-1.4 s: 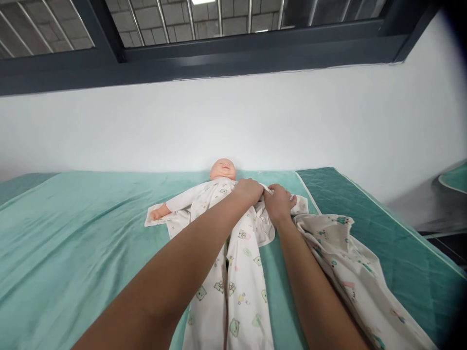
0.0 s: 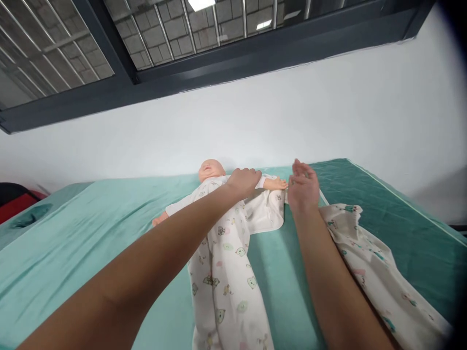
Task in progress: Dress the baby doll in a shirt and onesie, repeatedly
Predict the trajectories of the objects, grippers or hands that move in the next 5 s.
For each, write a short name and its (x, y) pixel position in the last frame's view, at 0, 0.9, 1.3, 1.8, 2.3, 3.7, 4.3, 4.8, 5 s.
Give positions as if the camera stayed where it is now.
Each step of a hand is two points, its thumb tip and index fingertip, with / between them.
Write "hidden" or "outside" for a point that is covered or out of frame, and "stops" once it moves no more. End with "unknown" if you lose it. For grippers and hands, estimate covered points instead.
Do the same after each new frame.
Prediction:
baby doll: (214, 189) (232, 196) stops
white baby pants with green animal print: (228, 267) (216, 248) (213, 262) (214, 262) (214, 264) (221, 298) (225, 315) (227, 293) (226, 289)
left hand: (254, 187)/(255, 180) (209, 197)/(211, 190) (212, 201)/(213, 195) (215, 202)/(212, 196) (220, 209)/(212, 192) (201, 225)/(202, 228) (199, 264)/(204, 260) (216, 232)/(213, 236) (215, 228)/(212, 233)
right hand: (291, 177)/(297, 167) (227, 199)/(230, 185) (226, 205)/(231, 188) (228, 204)/(233, 186) (226, 206)/(230, 187) (258, 226)/(263, 242) (242, 250)/(255, 250) (243, 239)/(253, 237) (238, 247)/(250, 235)

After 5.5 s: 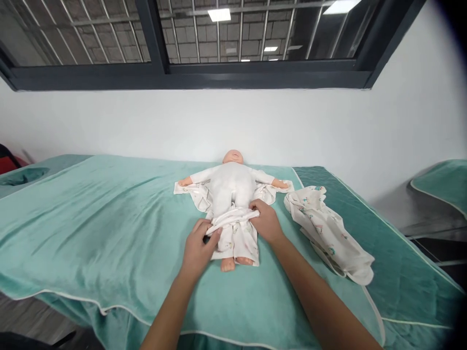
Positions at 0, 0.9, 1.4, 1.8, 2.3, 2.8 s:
white baby pants with green animal print: (235, 236) (230, 263) outside hidden hidden hidden
left hand: (219, 230)/(216, 237) (217, 263)/(206, 269) outside/(185, 338) unknown
right hand: (253, 215)/(249, 213) (253, 273)/(249, 261) outside/(281, 327) unknown

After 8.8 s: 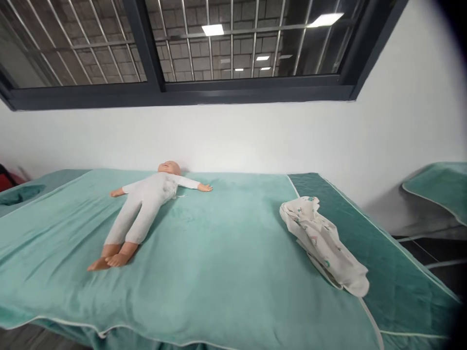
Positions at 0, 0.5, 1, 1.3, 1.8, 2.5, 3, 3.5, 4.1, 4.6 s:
white baby shirt with teal print: (312, 250) (312, 250) (312, 250) (312, 250) (309, 243) (250, 231) (250, 232) (250, 233) (242, 219) (259, 216)
white baby pants with teal print: (325, 242) (325, 242) (325, 242) (327, 246) (323, 243) (300, 235) (330, 232) (339, 236) (352, 241) (352, 241)

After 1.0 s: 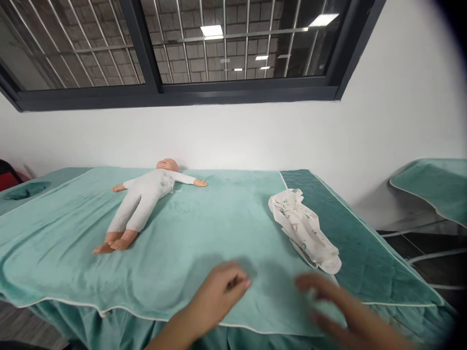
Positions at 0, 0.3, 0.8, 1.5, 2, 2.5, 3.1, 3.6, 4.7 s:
white baby shirt with teal print: (296, 236) (296, 236) (292, 231) (238, 221) (238, 222) (239, 222) (226, 205) (240, 202) (240, 223)
white baby pants with teal print: (306, 228) (309, 234) (305, 231) (286, 225) (313, 222) (320, 225) (331, 228) stops
left hand: (249, 275)/(248, 283) (277, 212)/(270, 213) (281, 211)/(278, 215) (198, 195)/(203, 195) (199, 194)/(205, 194) (208, 191)/(207, 187) (193, 176)/(201, 170) (196, 174)/(196, 174) (225, 202)/(221, 193)
right hand: (308, 281)/(297, 255) (279, 213)/(285, 195) (284, 199)/(291, 202) (275, 204)/(277, 195) (312, 208)/(298, 199) unknown

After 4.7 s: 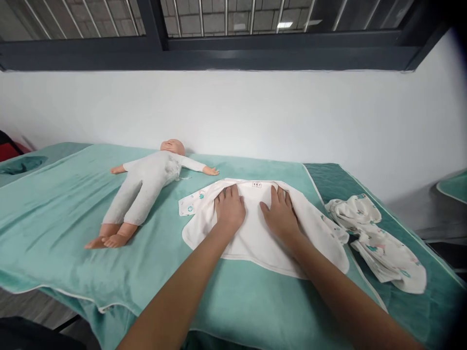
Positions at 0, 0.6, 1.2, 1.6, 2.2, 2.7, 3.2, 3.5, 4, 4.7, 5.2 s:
white baby shirt with teal print: (257, 224) (250, 208) (250, 204) (251, 205) (255, 208) (251, 206) (253, 205) (249, 205) (250, 206) (251, 208) (255, 214)
left hand: (241, 197)/(235, 185) (240, 185)/(232, 177) (240, 201)/(232, 191) (235, 222)/(234, 211) (198, 197)/(199, 190) (192, 192)/(192, 185) (190, 195)/(194, 191) (188, 195)/(192, 193) (189, 196)/(192, 194) (215, 207)/(221, 199) (205, 217)/(213, 211)
right hand: (264, 203)/(273, 187) (258, 188)/(265, 179) (258, 202)/(264, 191) (267, 230)/(267, 213) (284, 286)/(283, 254) (284, 280)/(288, 252) (325, 206)/(329, 200) (315, 204)/(320, 202) (319, 206)/(317, 198) (297, 230)/(288, 221) (228, 256)/(216, 255)

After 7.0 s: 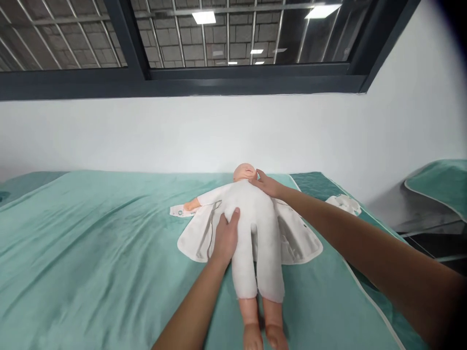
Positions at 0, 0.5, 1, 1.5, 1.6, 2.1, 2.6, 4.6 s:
baby doll: (250, 206) (251, 212) (255, 212) (260, 212) (261, 212) (260, 211) (257, 211) (245, 209)
white baby shirt with teal print: (286, 231) (223, 240) (222, 235) (221, 234) (221, 234) (223, 235) (222, 234) (281, 241)
left hand: (235, 209)/(234, 210) (220, 211)/(223, 208) (202, 210)/(204, 209) (195, 210)/(194, 209) (197, 209)/(198, 208) (206, 208)/(208, 208) (211, 206)/(208, 205) (244, 183)/(242, 185)
right hand: (249, 179)/(254, 173) (209, 201)/(211, 194) (213, 201)/(215, 196) (216, 201)/(222, 197) (216, 201)/(222, 196) (216, 199)/(223, 196) (221, 195)/(223, 191) (262, 201)/(260, 190)

